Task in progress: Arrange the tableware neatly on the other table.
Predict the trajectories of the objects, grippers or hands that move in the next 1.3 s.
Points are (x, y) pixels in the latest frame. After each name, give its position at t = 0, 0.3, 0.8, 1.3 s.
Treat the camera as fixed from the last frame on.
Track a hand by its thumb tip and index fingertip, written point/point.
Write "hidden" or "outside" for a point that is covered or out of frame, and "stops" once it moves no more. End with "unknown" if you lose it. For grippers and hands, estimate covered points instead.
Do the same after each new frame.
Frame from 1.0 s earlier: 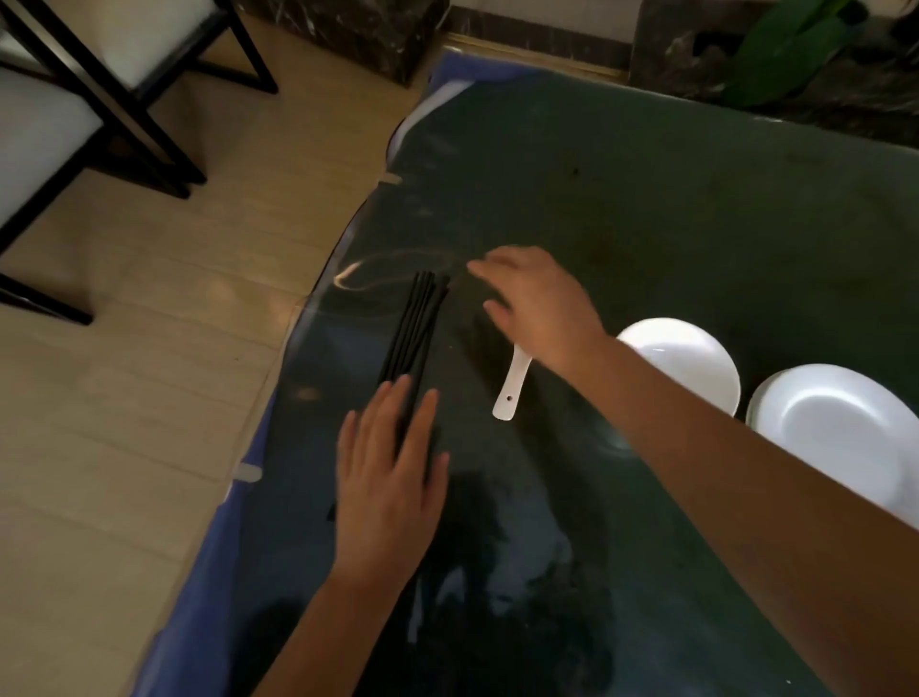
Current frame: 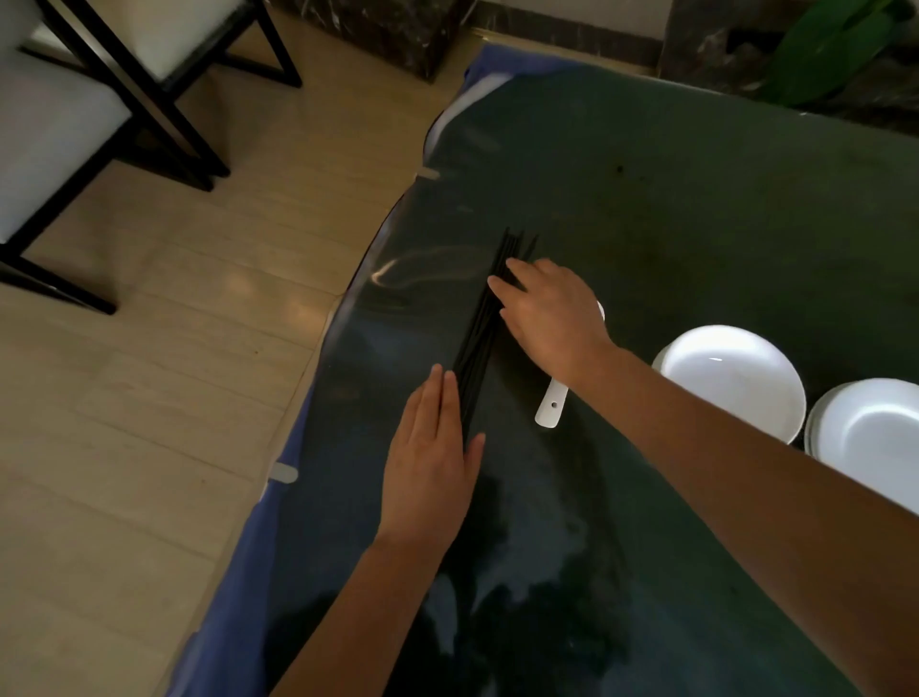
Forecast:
left hand: (472, 440)/(443, 385) (468, 468)/(445, 415) (472, 478)/(444, 420) (467, 489)/(454, 428)
right hand: (511, 304)/(498, 271) (479, 331)/(482, 292) (466, 337)/(473, 293) (463, 354)/(471, 295)

